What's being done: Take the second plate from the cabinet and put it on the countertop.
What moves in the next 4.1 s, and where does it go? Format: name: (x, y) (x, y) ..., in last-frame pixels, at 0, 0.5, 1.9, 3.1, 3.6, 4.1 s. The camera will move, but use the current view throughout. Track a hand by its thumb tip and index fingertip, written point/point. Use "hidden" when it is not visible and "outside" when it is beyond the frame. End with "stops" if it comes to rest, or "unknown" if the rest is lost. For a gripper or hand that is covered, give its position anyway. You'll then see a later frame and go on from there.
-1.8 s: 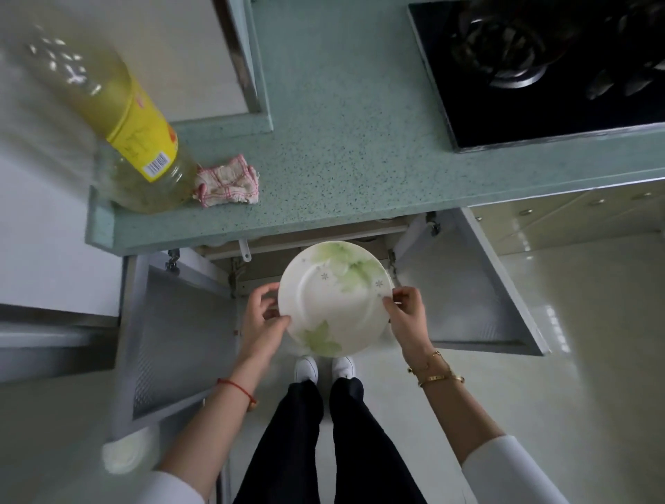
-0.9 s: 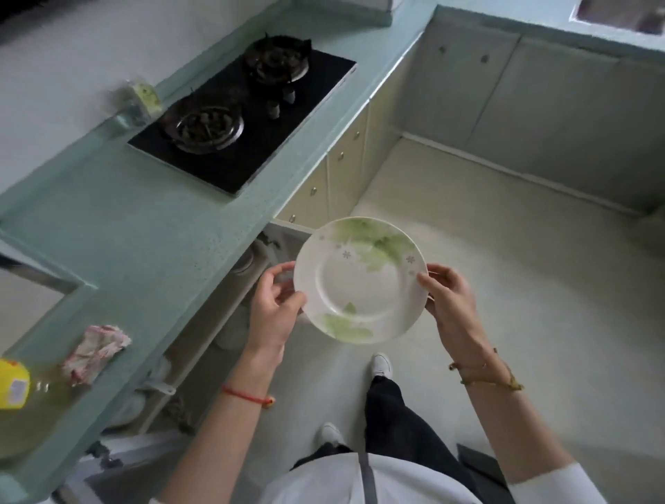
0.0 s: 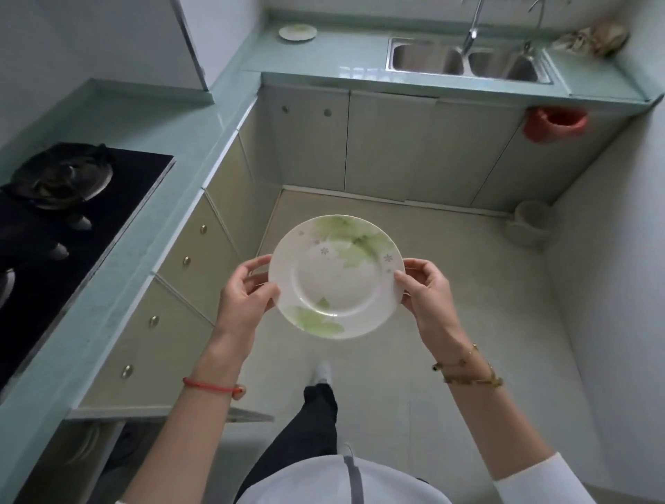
white plate with green leaf pattern: (337, 275) (333, 150) (312, 20) (339, 24) (342, 34) (342, 36)
left hand: (276, 293)/(272, 261) (289, 158)/(289, 135) (287, 21)/(285, 8) (321, 25)/(320, 20) (325, 35)/(324, 30) (324, 36)/(324, 31)
right hand: (396, 272)/(398, 265) (377, 149)/(380, 144) (337, 22)/(340, 21) (358, 24)/(360, 25) (360, 36)/(361, 36) (360, 38)/(361, 38)

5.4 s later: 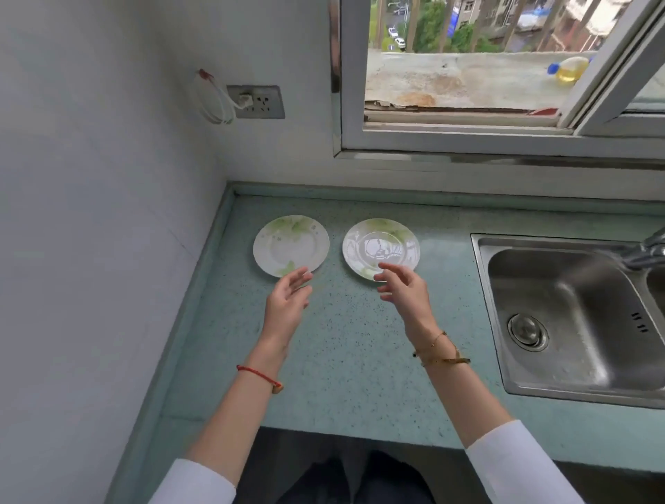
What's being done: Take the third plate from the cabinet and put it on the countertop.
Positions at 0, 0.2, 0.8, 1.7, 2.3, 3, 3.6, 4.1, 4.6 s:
left hand: (309, 288)/(308, 268) (291, 322)/(289, 301) outside unknown
right hand: (385, 272)/(380, 265) (370, 293)/(361, 284) outside unknown

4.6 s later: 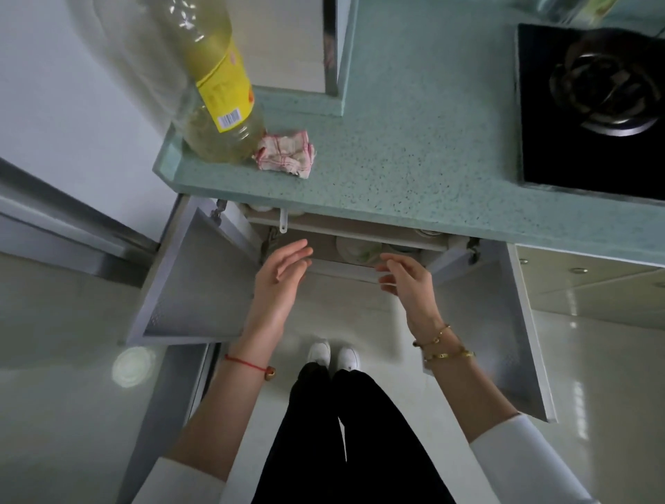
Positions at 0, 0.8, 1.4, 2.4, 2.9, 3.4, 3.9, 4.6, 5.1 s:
white plate with green leaf pattern: (359, 247) (359, 247) (358, 245) (351, 266) (346, 289) (359, 266) (453, 267) outside outside
left hand: (305, 262)/(307, 243) (330, 252)/(332, 245) (341, 249)/(341, 243) (329, 274)/(326, 260) (312, 302)/(311, 283) (306, 280)/(305, 245) (369, 258)/(382, 209) outside outside
right hand: (391, 265)/(381, 259) (375, 258)/(373, 259) (376, 255)/(377, 253) (375, 272)/(378, 270) (380, 297)/(382, 295) (413, 287)/(415, 285) (530, 324)/(539, 321) outside outside

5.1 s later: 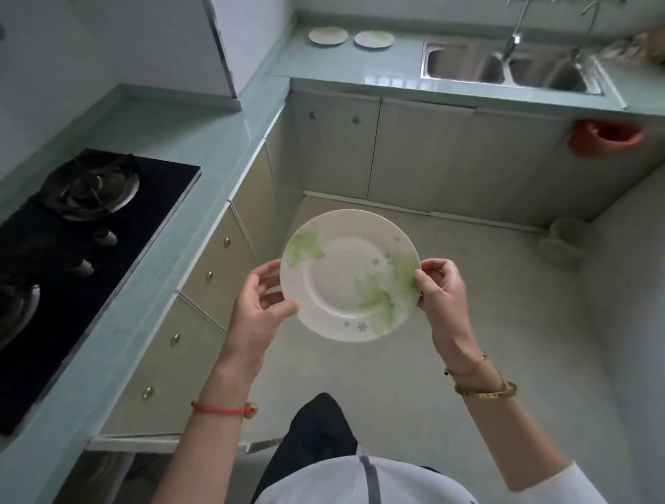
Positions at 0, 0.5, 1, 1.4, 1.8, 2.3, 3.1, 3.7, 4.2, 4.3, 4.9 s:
white plate with green leaf pattern: (350, 274) (358, 160) (353, 97) (355, 49) (338, 30) (320, 30) (315, 58) stops
left hand: (295, 306)/(284, 265) (315, 162)/(312, 137) (320, 93)/(317, 75) (328, 49)/(323, 29) (316, 31)/(309, 15) (300, 31)/(296, 18) (296, 58)/(294, 51) (295, 59)/(294, 54) (296, 57)/(294, 55) (296, 56)/(293, 53) (304, 28)/(302, 23)
right hand: (417, 272)/(418, 268) (409, 161)/(411, 155) (394, 96)/(394, 91) (389, 42)/(389, 39) (367, 25)/(367, 24) (345, 26)/(345, 27) (338, 57)/(336, 56) (338, 57)/(336, 57) (343, 49)/(342, 50) (345, 46)/(343, 48) (347, 31)/(347, 33)

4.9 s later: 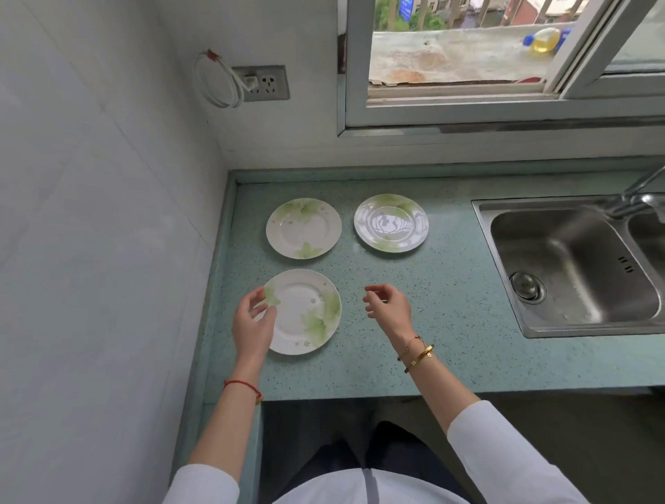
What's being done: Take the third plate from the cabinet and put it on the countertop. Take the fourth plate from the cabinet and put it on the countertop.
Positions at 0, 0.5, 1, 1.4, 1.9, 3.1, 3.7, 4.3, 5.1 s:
left hand: (273, 309)/(264, 289) (289, 342)/(276, 325) outside unknown
right hand: (372, 294)/(368, 289) (378, 296)/(371, 289) (394, 462)/(379, 456) outside unknown

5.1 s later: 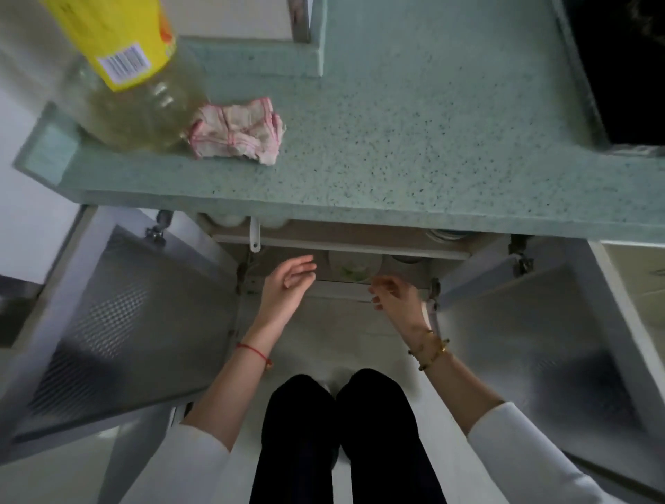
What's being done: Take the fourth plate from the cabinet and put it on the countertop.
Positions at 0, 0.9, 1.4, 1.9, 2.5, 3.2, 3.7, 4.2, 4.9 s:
white plate with green leaf pattern: (354, 263) (355, 258) (354, 259) (348, 281) (332, 315) (360, 305) (586, 277) hidden hidden
left hand: (313, 278)/(313, 262) (333, 264)/(324, 255) (334, 269)/(334, 258) (322, 294)/(319, 278) (294, 339)/(291, 311) (272, 355)/(267, 282) (374, 311)/(379, 172) unknown
right hand: (375, 286)/(371, 282) (378, 269)/(384, 267) (380, 268)/(380, 266) (377, 291)/(377, 285) (378, 323)/(379, 315) (459, 329)/(458, 306) outside unknown

